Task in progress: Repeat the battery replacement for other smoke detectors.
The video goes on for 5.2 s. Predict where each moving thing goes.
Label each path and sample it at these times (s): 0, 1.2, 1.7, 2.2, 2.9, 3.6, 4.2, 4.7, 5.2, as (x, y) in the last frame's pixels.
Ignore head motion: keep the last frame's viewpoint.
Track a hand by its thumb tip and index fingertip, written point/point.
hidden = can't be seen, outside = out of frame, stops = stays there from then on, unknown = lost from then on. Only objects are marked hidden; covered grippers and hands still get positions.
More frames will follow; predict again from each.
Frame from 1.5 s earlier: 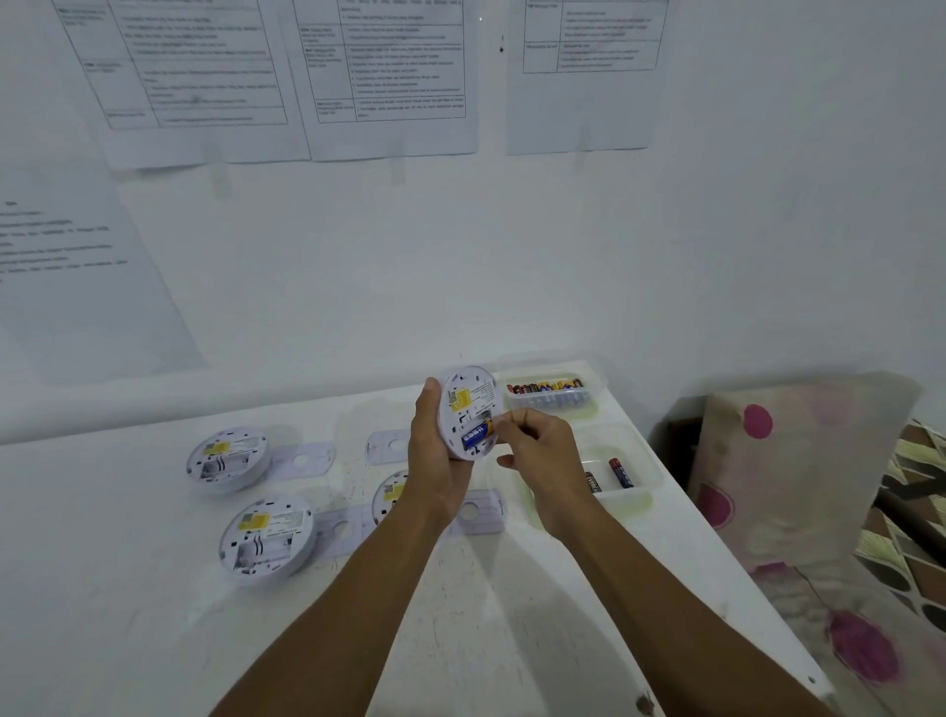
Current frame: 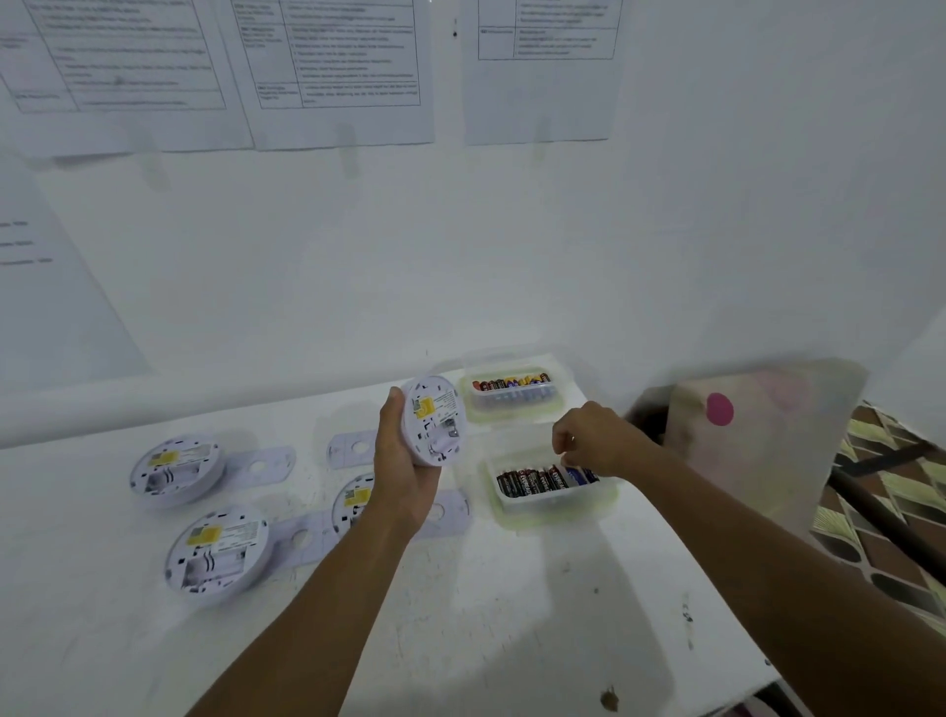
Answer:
white round smoke detector: (433, 421) (290, 417) (300, 436) stops
white round smoke detector: hidden (436, 411) (436, 411) (432, 409) (428, 407) (366, 400) (361, 406) (337, 400) (325, 409)
white mounting plate: (353, 449) (353, 449) (363, 446) (379, 444) stops
white mounting plate: hidden hidden hidden hidden hidden (374, 398) (368, 403) (410, 389) (424, 439)
left hand: (403, 391)/(435, 383) (311, 457)/(283, 387) (309, 471)/(286, 408) (338, 455)/(311, 389) (441, 417)/(423, 392) (341, 373)/(383, 375) (337, 383)/(383, 383) (304, 379)/(346, 372) (288, 389)/(331, 383)
right hand: (564, 457)/(562, 455) (335, 409)/(338, 410) (365, 457)/(362, 429) (377, 408)/(371, 393) (480, 402)/(467, 403) (361, 405)/(383, 378) (352, 426)/(373, 384) (426, 381)/(414, 380) (428, 442)/(420, 416)

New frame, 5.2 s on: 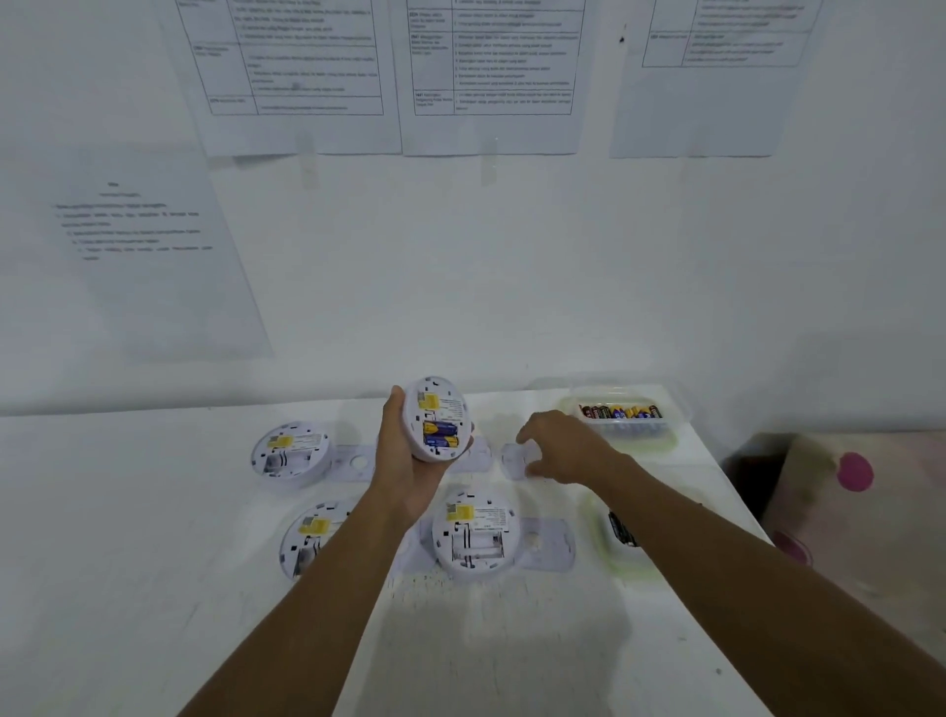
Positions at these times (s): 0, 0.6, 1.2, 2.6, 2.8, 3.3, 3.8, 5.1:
white round smoke detector: (436, 418) (448, 416) (475, 434) (527, 435) (520, 434) (513, 437) (524, 442) (508, 434)
white mounting plate: (522, 460) hidden hidden hidden hidden hidden (548, 459) (548, 459)
blue and yellow battery: (440, 429) (455, 427) (485, 454) hidden (697, 532) (697, 532) (697, 532) hidden
blue and yellow battery: (442, 441) (457, 440) hidden (533, 460) (527, 460) (521, 460) (668, 490) (681, 522)
left hand: (405, 394)/(441, 392) (420, 394)/(459, 386) (454, 414)/(497, 418) (491, 399)/(536, 399) (488, 403)/(535, 401) (480, 405)/(523, 403) (494, 407)/(529, 401) (468, 394)/(522, 402)
right hand: (528, 464)/(519, 434) (486, 428)/(482, 414) (476, 460)/(483, 450) (572, 459)/(560, 460) (558, 466)/(541, 455) (541, 446)/(544, 463) (667, 476)/(671, 472) (543, 422)/(544, 425)

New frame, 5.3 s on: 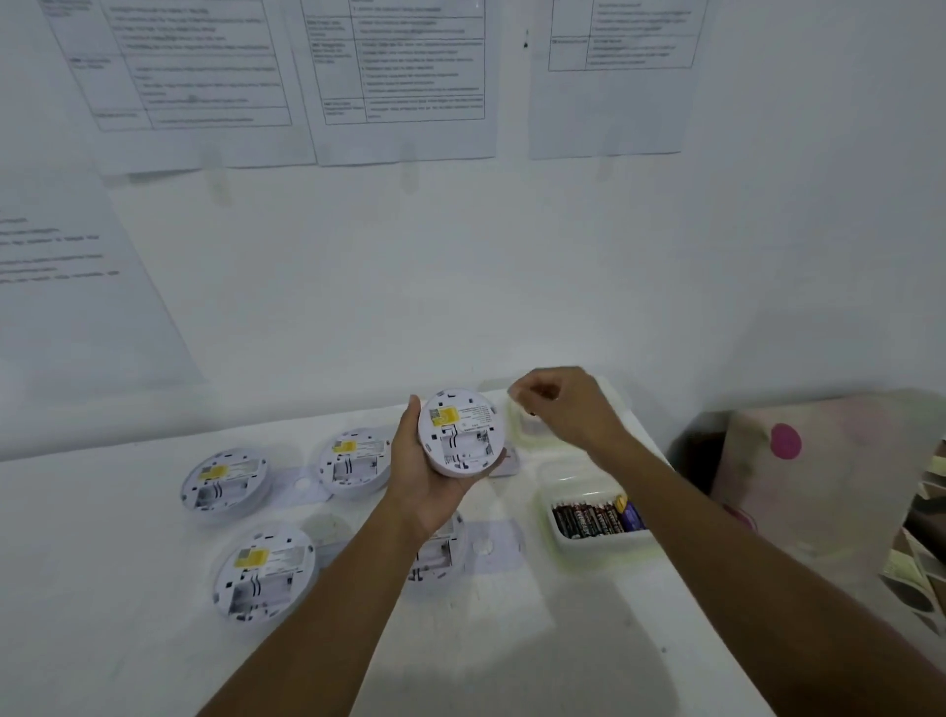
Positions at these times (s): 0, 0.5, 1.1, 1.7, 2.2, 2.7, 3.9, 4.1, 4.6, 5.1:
white round smoke detector: (461, 432) (474, 410) (466, 408) (457, 410) (454, 408) (455, 403) (444, 420) (452, 423) (400, 424) (386, 428)
white mounting plate: (503, 463) (503, 463) (503, 463) (503, 463) (503, 463) (503, 463) (503, 463) (503, 463) (503, 463) (473, 460)
blue and yellow battery: hidden hidden (525, 375) (471, 431) (464, 430) (465, 424) (451, 446) (439, 446) (411, 447) (396, 450)
blue and yellow battery: hidden hidden hidden hidden hidden hidden (450, 432) (458, 433) (407, 436) (393, 439)
left hand: (421, 398)/(470, 399) (441, 379)/(483, 383) (433, 378)/(472, 377) (419, 386)/(465, 379) (415, 381)/(459, 377) (420, 378)/(459, 373) (410, 390)/(458, 388) (416, 395)/(462, 392) (364, 398)/(405, 388) (351, 401)/(387, 395)
right hand: (516, 392)/(511, 395) (558, 403)/(555, 401) (532, 363)/(535, 361) (490, 423)/(486, 417) (522, 411)/(501, 401) (564, 406)/(559, 397) (462, 431)/(458, 416) (438, 445)/(472, 405) (467, 453)/(470, 431) (471, 480)/(454, 435)

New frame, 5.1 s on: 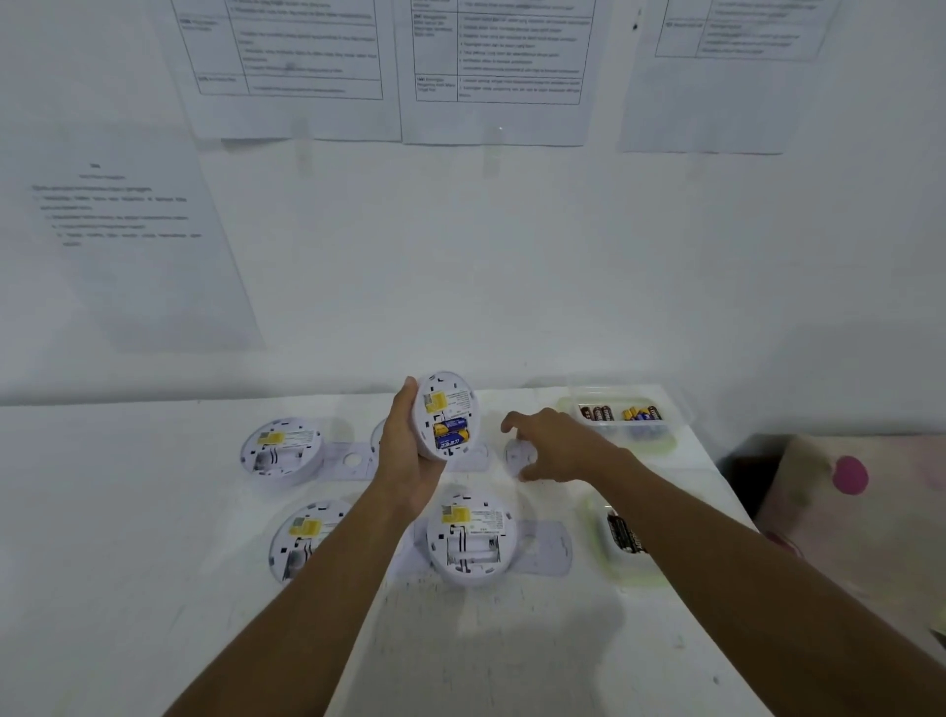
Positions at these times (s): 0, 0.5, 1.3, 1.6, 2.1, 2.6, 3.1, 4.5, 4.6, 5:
white round smoke detector: (380, 441) (380, 441) (380, 441) (380, 441) (380, 441) (380, 441) (380, 441) (380, 441) (380, 441) (430, 426)
white round smoke detector: (445, 415) (454, 423) (481, 443) (476, 444) (471, 447) (464, 450) (486, 426) (523, 444) (521, 442) (528, 446)
white mounting plate: (522, 457) (524, 427) (490, 438) (485, 442) (477, 441) (470, 444) hidden hidden hidden hidden
left hand: (414, 386)/(448, 382) (425, 392)/(462, 390) (448, 411)/(494, 413) (444, 412)/(491, 416) (438, 414)/(485, 417) (448, 418)/(479, 412) (448, 384)/(481, 383) (482, 462)/(464, 388) (452, 471)/(429, 392) (450, 467)/(427, 376)
right hand: (519, 477)/(505, 429) (531, 410)/(505, 397) (495, 424)/(494, 404) (469, 446)/(483, 411) (462, 441)/(474, 416) (462, 426)/(475, 417) (508, 403)/(503, 398) (531, 446)/(529, 412) (514, 438)/(512, 407) (455, 421)/(463, 420)

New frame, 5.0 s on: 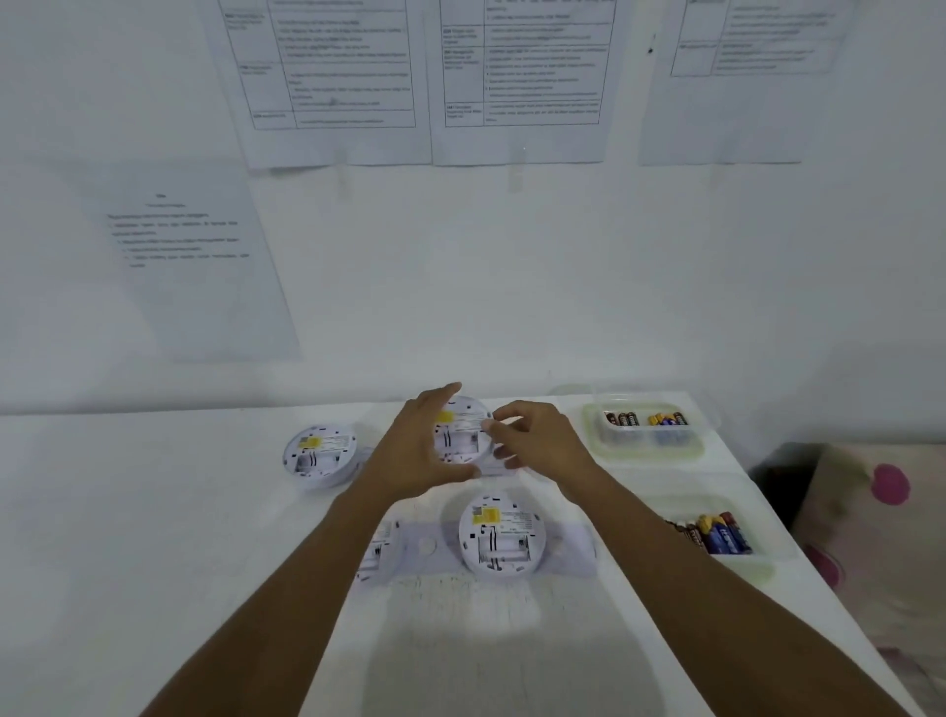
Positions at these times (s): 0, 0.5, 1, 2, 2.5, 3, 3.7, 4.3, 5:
white round smoke detector: (460, 430) (511, 408) (560, 400) (552, 394) (542, 401) (553, 390) (544, 390) (543, 403) (477, 421)
blue and yellow battery: hidden hidden hidden (592, 392) (541, 427) (548, 418) (538, 420) (536, 432) (476, 446)
blue and yellow battery: hidden hidden hidden hidden hidden hidden (657, 415) (542, 417) (473, 434)
left hand: (480, 469)/(457, 382) (460, 384)/(513, 382) (524, 375)/(556, 378) (516, 380)/(547, 373) (498, 382)/(544, 381) (509, 370)/(543, 368) (502, 371)/(537, 372) (502, 381)/(548, 382) (437, 392)/(482, 389)
right hand: (485, 424)/(492, 423) (541, 406)/(542, 396) (644, 384)/(638, 385) (601, 390)/(609, 384) (569, 439)/(558, 425) (653, 384)/(638, 381) (651, 405)/(649, 400) (554, 420)/(551, 411) (482, 422)/(512, 376)

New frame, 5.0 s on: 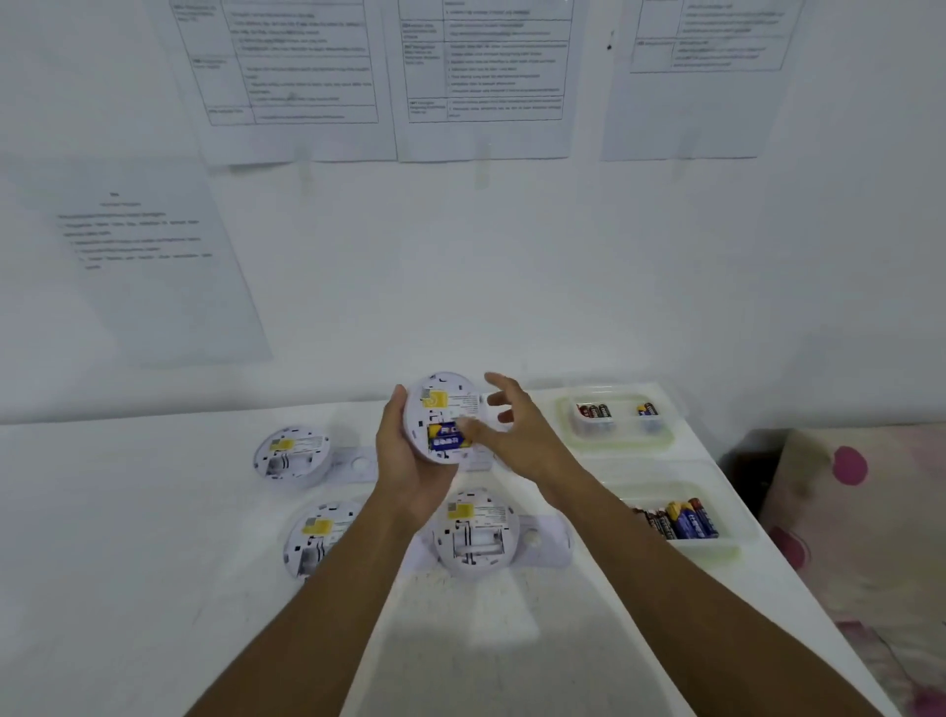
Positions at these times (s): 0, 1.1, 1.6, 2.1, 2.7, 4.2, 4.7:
white round smoke detector: (445, 417) (367, 417) (431, 438) (429, 447) (412, 440) (440, 448) (442, 444)
white mounting plate: (476, 460) (446, 401) (432, 437) (431, 447) (416, 441) hidden hidden
blue and yellow battery: (448, 442) (380, 439) hidden hidden hidden hidden hidden
blue and yellow battery: (445, 430) (377, 427) hidden hidden hidden hidden hidden
left hand: (408, 390)/(454, 386) (333, 394)/(375, 388) (397, 408)/(445, 402) (401, 417)/(450, 419) (388, 411)/(429, 403) (434, 482)/(427, 431) (419, 451)/(404, 397)
right hand: (452, 418)/(484, 372) (472, 394)/(450, 388) (460, 412)/(446, 400) (420, 444)/(435, 422) (416, 424)/(431, 420) (458, 471)/(450, 415) (446, 461)/(446, 416)

